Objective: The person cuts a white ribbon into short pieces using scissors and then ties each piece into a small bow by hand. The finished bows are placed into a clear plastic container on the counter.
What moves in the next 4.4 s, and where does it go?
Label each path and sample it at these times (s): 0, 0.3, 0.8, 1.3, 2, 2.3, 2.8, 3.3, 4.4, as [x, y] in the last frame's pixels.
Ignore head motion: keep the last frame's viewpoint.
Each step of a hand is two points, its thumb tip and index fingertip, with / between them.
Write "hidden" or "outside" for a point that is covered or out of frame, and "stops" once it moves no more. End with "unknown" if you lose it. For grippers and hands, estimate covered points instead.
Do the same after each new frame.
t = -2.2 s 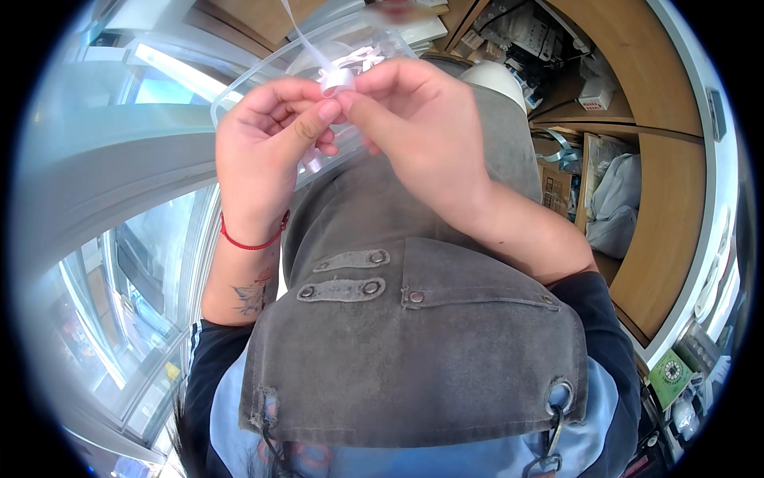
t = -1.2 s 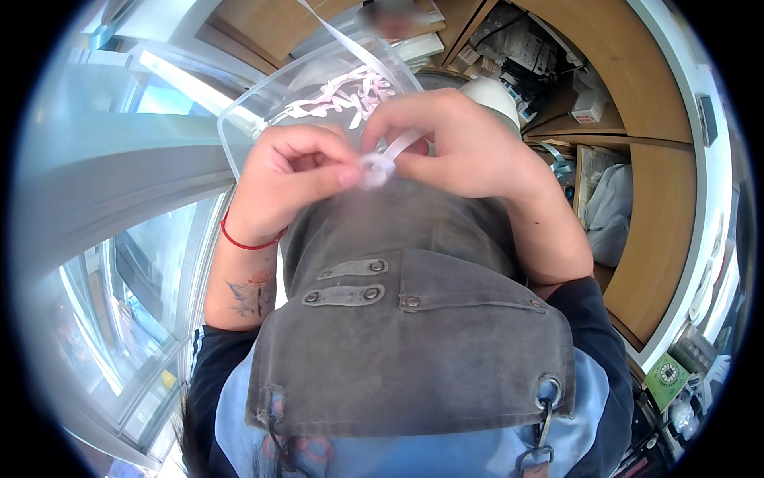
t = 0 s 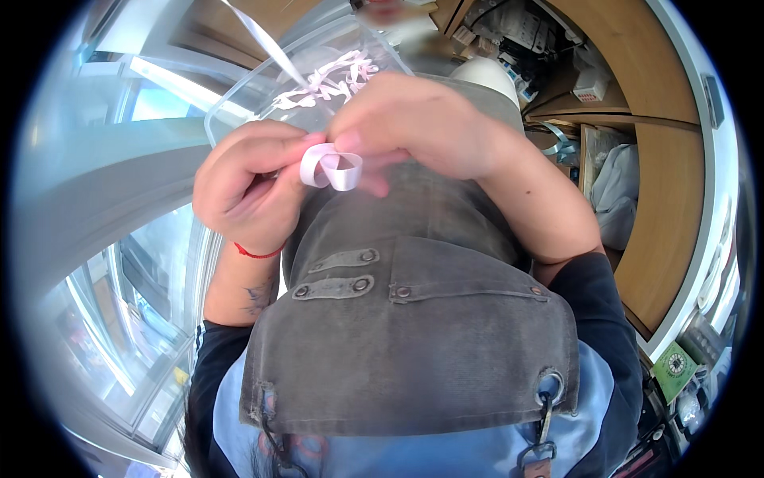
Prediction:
long white satin ribbon: [330, 166] [302, 139] [228, 182] [254, 156] [292, 150] [315, 159] [327, 179] [332, 159] [299, 150]
left hand: [324, 146]/[309, 137] [291, 136]/[287, 122] [181, 189]/[212, 177] [182, 167]/[215, 175] [287, 155]/[289, 141] [310, 163]/[317, 145] [316, 167]/[341, 159] [303, 152]/[343, 144] [234, 121]/[249, 125]
right hand: [346, 142]/[396, 172] [338, 137]/[376, 161] [298, 112]/[286, 94] [386, 122]/[364, 88] [339, 185]/[334, 170] [348, 159]/[338, 150] [344, 169]/[346, 152] [324, 143]/[341, 128] [349, 146]/[340, 144]

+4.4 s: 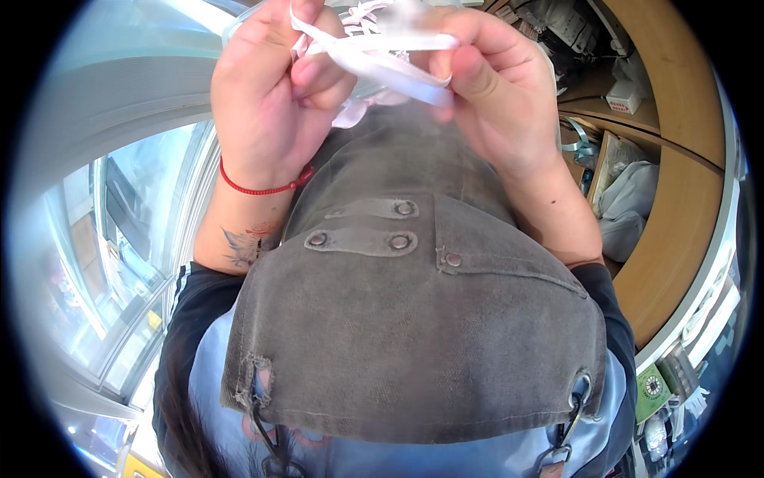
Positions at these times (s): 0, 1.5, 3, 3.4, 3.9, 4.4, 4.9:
long white satin ribbon: [356, 53] [398, 28] [399, 33] [412, 25] [410, 38] [420, 4] [431, 28]
left hand: [276, 8]/[295, 14] [325, 29]/outside outside/[312, 29] outside/[388, 4] [355, 26]/outside [351, 40]/[362, 24] [341, 71]/[331, 64]
right hand: [429, 60]/[411, 58] [422, 44]/[426, 24] [525, 50]/[486, 74] outside [426, 39]/[410, 20] [442, 12]/outside [459, 23]/[461, 7]

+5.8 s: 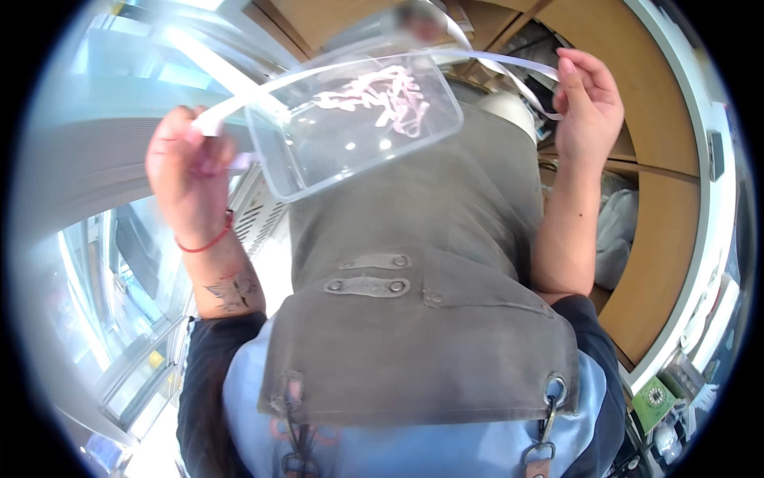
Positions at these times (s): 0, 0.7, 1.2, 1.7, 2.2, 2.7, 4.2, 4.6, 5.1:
long white satin ribbon: [340, 65] [386, 158] [400, 103] [383, 105] [386, 93] [369, 85] [392, 107] [375, 108] [395, 97]
left hand: [191, 127]/[197, 146] [351, 147]/[370, 153] [344, 121]/[360, 135] [369, 124]/[371, 107] [372, 111]/[373, 95] [353, 79]/[347, 79] [383, 111]/[385, 99] [349, 81]/[370, 91] [376, 90]/[388, 93]
right hand: [554, 59]/[554, 49] [402, 134]/[402, 156] [464, 100]/[465, 90] [405, 125]/[411, 110] [407, 113]/[397, 104] [408, 99]/[394, 87] [395, 119]/[407, 157] [404, 137]/[414, 115] [406, 120]/[407, 94]

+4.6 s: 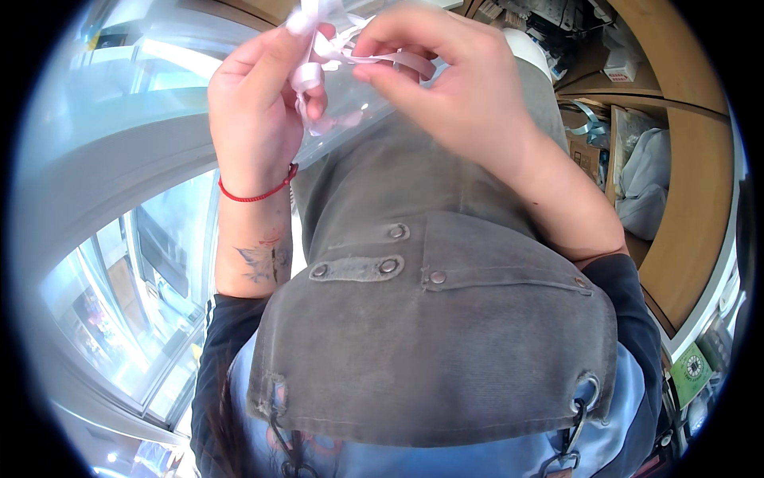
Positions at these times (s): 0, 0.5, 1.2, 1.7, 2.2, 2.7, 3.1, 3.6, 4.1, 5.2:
long white satin ribbon: [328, 48] [350, 32] [379, 79] [370, 70] [365, 56] [354, 47] [354, 77] [374, 110] [387, 47] [384, 53]
left hand: [292, 28]/[325, 34] [324, 29]/[344, 31] [353, 79]/[355, 83] [355, 107]/[365, 94] [360, 69]/[356, 66] [352, 60]/[348, 51] [336, 43]/[331, 60] [374, 106]/[356, 107] [378, 48]/[371, 46] [377, 44]/[375, 48]
right hand: [368, 72]/[374, 44] [367, 52]/[363, 24] outside [404, 24]/[404, 4] [388, 60]/[384, 43] [386, 74]/[390, 18] [395, 108]/[369, 53] [399, 93]/[391, 80] [380, 47]/[389, 80] [404, 49]/[417, 32]

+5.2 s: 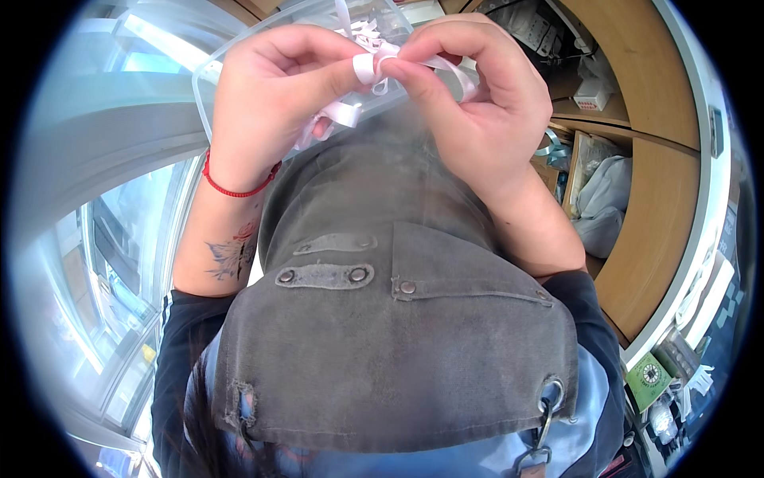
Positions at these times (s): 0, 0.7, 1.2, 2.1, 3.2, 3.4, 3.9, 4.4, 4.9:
long white satin ribbon: [372, 67] [366, 94] [371, 75] [375, 99] [358, 69] [354, 70] [350, 75] [350, 83] [353, 68]
left hand: [367, 56]/[363, 59] [363, 88]/[374, 94] [355, 82]/[371, 78] [357, 91]/[361, 78] [285, 53]/[299, 44] [273, 44]/[289, 38] [270, 39]/[293, 33] [278, 42]/[298, 36] [277, 38]/[295, 34]
right hand: [395, 66]/[412, 52] [382, 91]/[389, 72] [377, 74]/[390, 57] [384, 89]/[401, 75] [390, 79]/[389, 60] [405, 76]/[401, 60] [385, 88]/[392, 61] [392, 79]/[391, 69] [378, 71]/[390, 63]

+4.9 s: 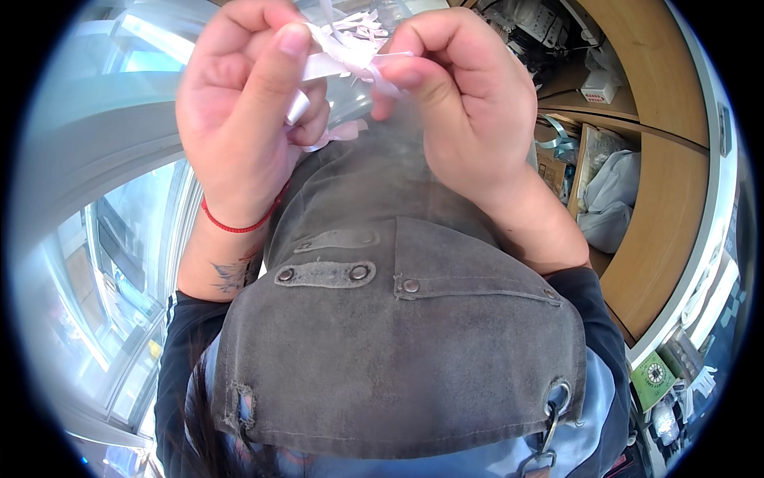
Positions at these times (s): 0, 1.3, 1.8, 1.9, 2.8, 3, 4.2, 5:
long white satin ribbon: [350, 60] [365, 76] [385, 76] [387, 88] [377, 64] [365, 63] [363, 72] [374, 80]
left hand: [268, 30]/[288, 26] [351, 84]/[345, 60] [359, 81]/[357, 68] [360, 91]/[356, 81] [341, 66]/[329, 72] [314, 60]/[311, 63] [367, 71]/[371, 49] [364, 96]/[359, 75]
right hand: [376, 62]/[390, 53] [393, 71]/[414, 55] [403, 63]/[420, 54] [412, 64]/[418, 51] [421, 40]/[413, 36] [407, 58]/[414, 47] [391, 78]/[395, 59] [397, 74]/[398, 52]

